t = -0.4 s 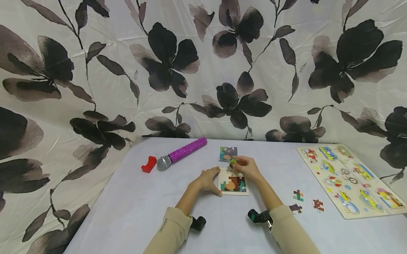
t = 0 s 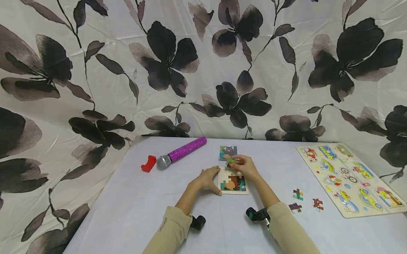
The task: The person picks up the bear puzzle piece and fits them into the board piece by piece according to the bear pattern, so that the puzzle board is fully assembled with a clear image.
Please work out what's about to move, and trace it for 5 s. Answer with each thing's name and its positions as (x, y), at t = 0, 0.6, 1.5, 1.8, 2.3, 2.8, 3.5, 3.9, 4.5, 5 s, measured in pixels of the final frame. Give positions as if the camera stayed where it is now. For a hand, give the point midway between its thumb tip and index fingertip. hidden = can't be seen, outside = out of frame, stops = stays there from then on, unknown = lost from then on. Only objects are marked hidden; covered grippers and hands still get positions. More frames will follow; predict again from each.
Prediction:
green and brown corner puzzle piece: (230, 161) (225, 168) (224, 172) stops
teal and brown puzzle piece: (298, 194) (298, 194) (298, 194) (298, 194) (298, 194) (298, 194) (298, 194) (298, 194) (297, 193) (290, 179)
right hand: (224, 161) (216, 168) (217, 173) (217, 173) (217, 173) (217, 175) (238, 168) (278, 178) (290, 191) (281, 175)

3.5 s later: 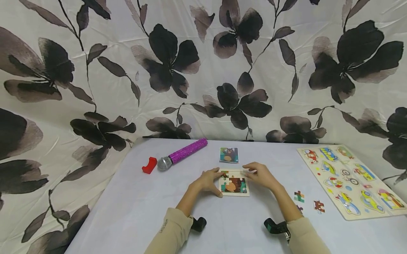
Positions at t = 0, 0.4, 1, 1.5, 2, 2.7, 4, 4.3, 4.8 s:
teal and brown puzzle piece: (299, 196) (299, 196) (298, 195) (290, 180) (276, 162) (256, 157) (245, 154) stops
right hand: (239, 170) (279, 180) (291, 193) (282, 176) (266, 159) (250, 157) (237, 153) stops

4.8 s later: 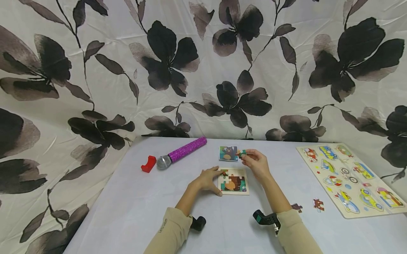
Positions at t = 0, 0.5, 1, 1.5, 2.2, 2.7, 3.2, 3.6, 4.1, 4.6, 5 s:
teal and brown puzzle piece: (242, 154) (237, 162) (230, 167) (224, 178) stops
right hand: (236, 153) (230, 159) (224, 162) (217, 175) (216, 177) (216, 178) (216, 180) (218, 180) stops

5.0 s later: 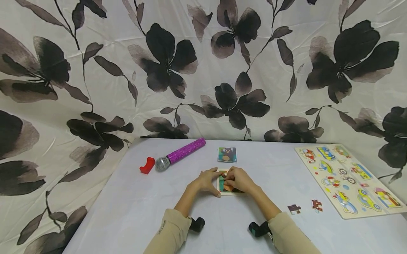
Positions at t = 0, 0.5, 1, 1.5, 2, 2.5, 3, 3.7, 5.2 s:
dark purple puzzle piece: (294, 209) (294, 209) (294, 209) (294, 209) (294, 209) (294, 209) (294, 209) (294, 209) (288, 191)
right hand: (218, 181) (219, 179) (220, 180) (220, 180) (219, 179) (217, 182) (218, 182) (233, 174) (281, 192)

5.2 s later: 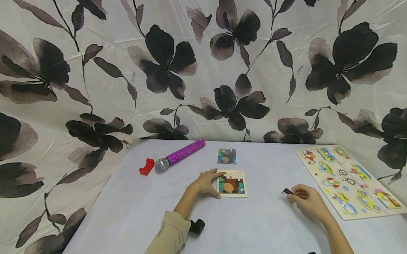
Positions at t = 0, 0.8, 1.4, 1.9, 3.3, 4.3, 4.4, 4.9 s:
dark purple puzzle piece: (288, 192) (262, 166) (252, 162) (242, 165) (240, 174) stops
right hand: (281, 193) (256, 163) (246, 159) (235, 163) (233, 172) (232, 174) stops

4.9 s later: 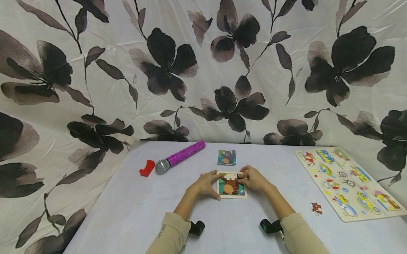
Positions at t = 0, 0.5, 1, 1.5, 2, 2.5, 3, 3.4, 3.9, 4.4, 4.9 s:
brown bear face puzzle piece: (317, 207) (317, 207) (317, 207) (316, 205) (299, 192) (259, 168) (245, 156) (244, 154) (238, 163) (228, 177) (228, 177)
right hand: (232, 177) (258, 178) (309, 202) (304, 204) (290, 188) (255, 165) (243, 156) (242, 154) (232, 159) (222, 174) (218, 176)

